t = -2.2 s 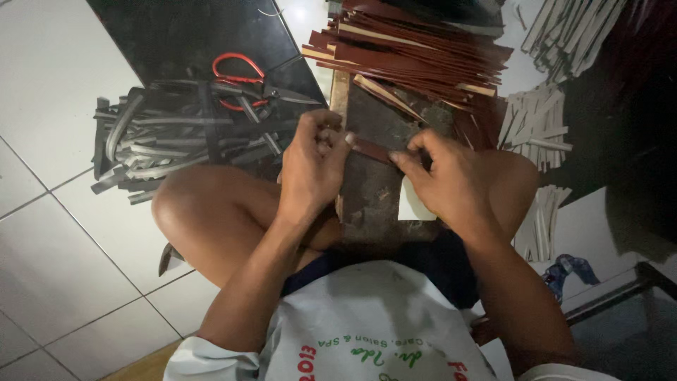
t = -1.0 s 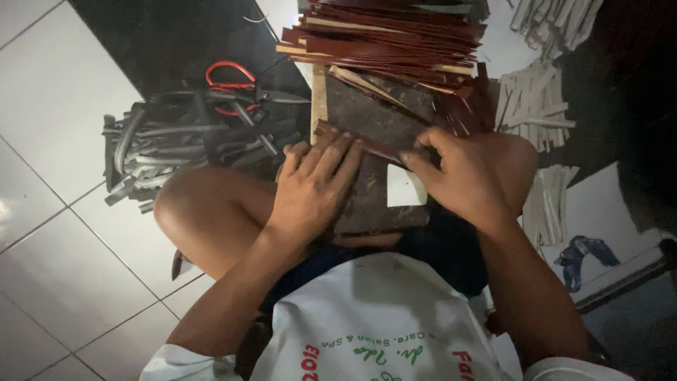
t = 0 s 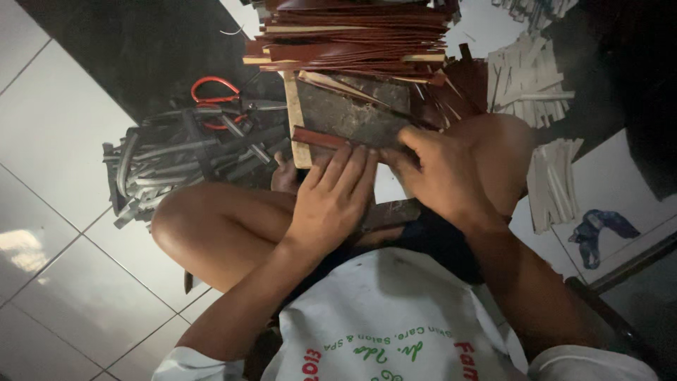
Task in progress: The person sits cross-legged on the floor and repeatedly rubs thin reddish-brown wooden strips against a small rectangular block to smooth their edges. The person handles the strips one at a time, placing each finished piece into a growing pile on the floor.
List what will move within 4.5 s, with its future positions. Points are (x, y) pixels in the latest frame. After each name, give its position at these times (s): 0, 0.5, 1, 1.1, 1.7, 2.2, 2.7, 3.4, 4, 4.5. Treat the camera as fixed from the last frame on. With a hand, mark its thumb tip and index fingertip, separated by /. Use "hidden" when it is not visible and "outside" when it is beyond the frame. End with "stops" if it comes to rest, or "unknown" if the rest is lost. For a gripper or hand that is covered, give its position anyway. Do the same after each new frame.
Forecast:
reddish-brown strip: (360, 149) (353, 152) (351, 152) (351, 152) (350, 153) (350, 154) (350, 153) (364, 171) (410, 203) outside
left hand: (363, 184)/(370, 150) (353, 184)/(358, 153) (362, 184)/(373, 156) (372, 191)/(377, 157) (387, 198)/(395, 161) (384, 195)/(400, 162) (382, 194)/(399, 161) (403, 206)/(407, 205) (369, 137)/(374, 143) (355, 155)/(358, 134)
right hand: (386, 155)/(403, 148) (402, 169)/(399, 155) (403, 173)/(402, 161) (409, 174)/(406, 157) (412, 178)/(411, 160) (417, 175)/(416, 169) (409, 162)/(414, 165) (424, 220)/(414, 213) (441, 250)/(434, 249) (515, 47)/(505, 47)

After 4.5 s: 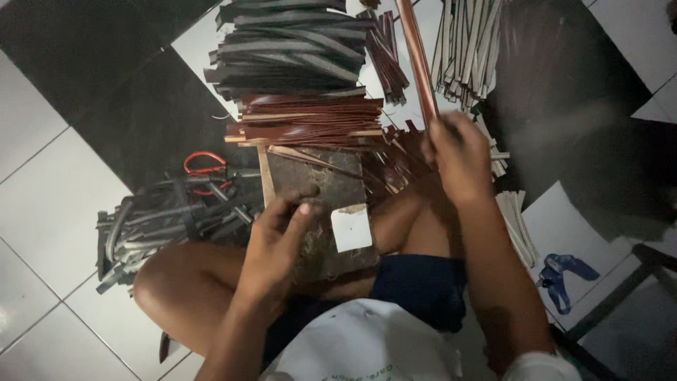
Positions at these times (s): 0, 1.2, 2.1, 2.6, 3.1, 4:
reddish-brown strip: (315, 163) (315, 163) (315, 157) (344, 213) (331, 213) (334, 212)
dark gray strip: hidden (277, 25) (309, 207) (322, 219) (317, 218) hidden
left hand: (311, 206)/(315, 191) (268, 223)/(273, 215) (262, 202)/(254, 189) (291, 214)/(279, 200) (282, 210)/(279, 198) (293, 198)/(280, 192)
right hand: (431, 123)/(426, 123) (315, 42)/(319, 17) (309, 174)/(313, 155) (335, 215)/(333, 203) (324, 208)/(328, 206) (328, 210)/(337, 206)

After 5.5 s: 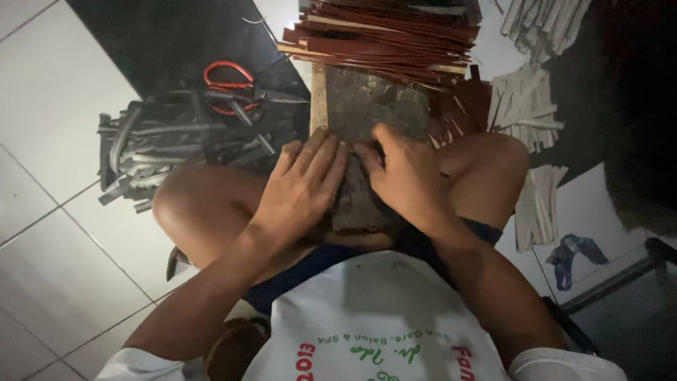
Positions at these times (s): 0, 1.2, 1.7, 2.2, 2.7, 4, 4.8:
reddish-brown strip: hidden (378, 156) (378, 157) (379, 157) (365, 153) (357, 154) (364, 154)
left hand: (330, 174)/(342, 142) (353, 182)/(366, 146) (369, 185)/(379, 153) (376, 188)/(392, 158) (381, 194)/(392, 161) (388, 198)/(406, 166) (387, 195)/(405, 165)
right hand: (359, 148)/(377, 141) (396, 160)/(405, 154) (399, 164)/(408, 158) (421, 172)/(420, 165) (401, 169)/(408, 160) (421, 175)/(423, 169) (437, 174)/(441, 152)

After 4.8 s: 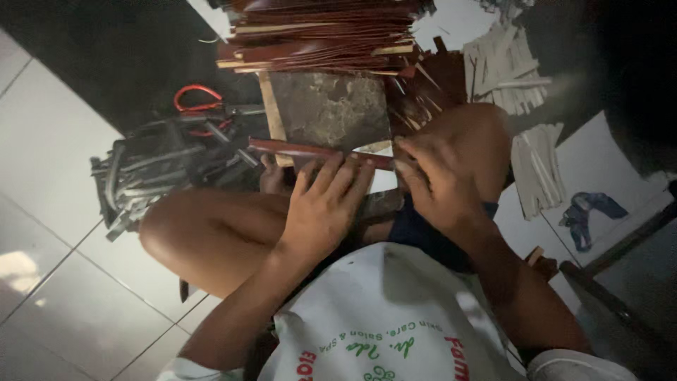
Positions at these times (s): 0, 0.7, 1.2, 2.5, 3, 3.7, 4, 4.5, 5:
reddish-brown strip: (323, 155) (364, 168) (404, 196) hidden hidden hidden hidden hidden hidden
dark gray strip: hidden hidden hidden outside (339, 151) (181, 200) stops
left hand: (356, 191)/(366, 158) (372, 182)/(373, 182) (361, 129)/(368, 133) (286, 165)/(292, 156) (285, 151)/(269, 129) (70, 201)/outside (42, 218)/outside unknown
right hand: (401, 162)/(400, 138) (409, 221)/(402, 225) (437, 246)/(430, 246) outside (347, 114)/(351, 95) (263, 62)/(257, 43) (268, 68)/(267, 58) (268, 63)/(266, 51) (266, 62)/(268, 53)

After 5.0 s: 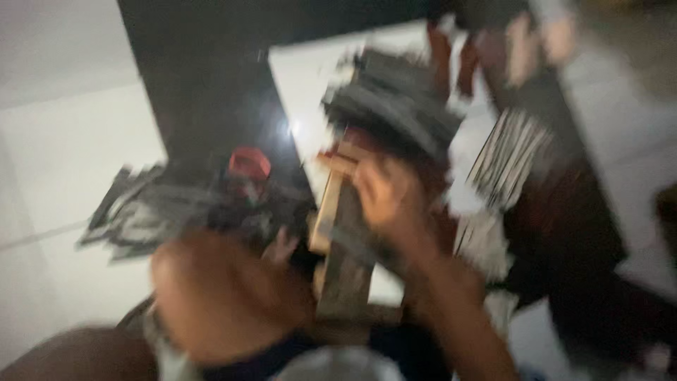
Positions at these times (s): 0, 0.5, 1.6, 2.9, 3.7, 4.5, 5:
left hand: (320, 155)/(301, 88) (287, 238)/(268, 199) (337, 234)/(338, 223) (344, 239)/(355, 229) (344, 266)/(356, 239) (334, 253)/(351, 228) (339, 256)/(356, 233)
right hand: (354, 174)/(358, 169) (432, 215)/(434, 209) (364, 245)/(364, 243) (372, 258)/(382, 254) (373, 259)/(383, 252) (384, 261)/(391, 259) (385, 263)/(390, 265)

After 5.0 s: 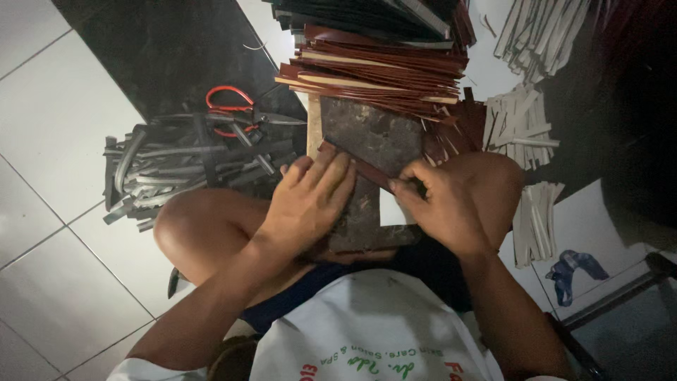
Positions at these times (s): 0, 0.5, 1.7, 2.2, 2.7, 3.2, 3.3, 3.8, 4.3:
reddish-brown strip: (376, 176) (377, 177) (359, 162) (357, 161) (357, 163) (356, 162) (357, 162) (359, 163) (377, 182)
left hand: (337, 190)/(351, 161) (343, 194)/(359, 162) (347, 192)/(364, 160) (365, 199)/(377, 165) (376, 206)/(389, 176) (380, 206)/(401, 183) (379, 208)/(400, 183) (375, 208)/(397, 181) (400, 230)/(403, 219)
right hand: (394, 186)/(401, 185) (395, 186)/(404, 187) (402, 184)/(409, 183) (400, 184)/(413, 181) (419, 193)/(418, 186) (418, 191)/(421, 183) (427, 194)/(425, 176) (424, 201)/(424, 183) (424, 227)/(423, 215)

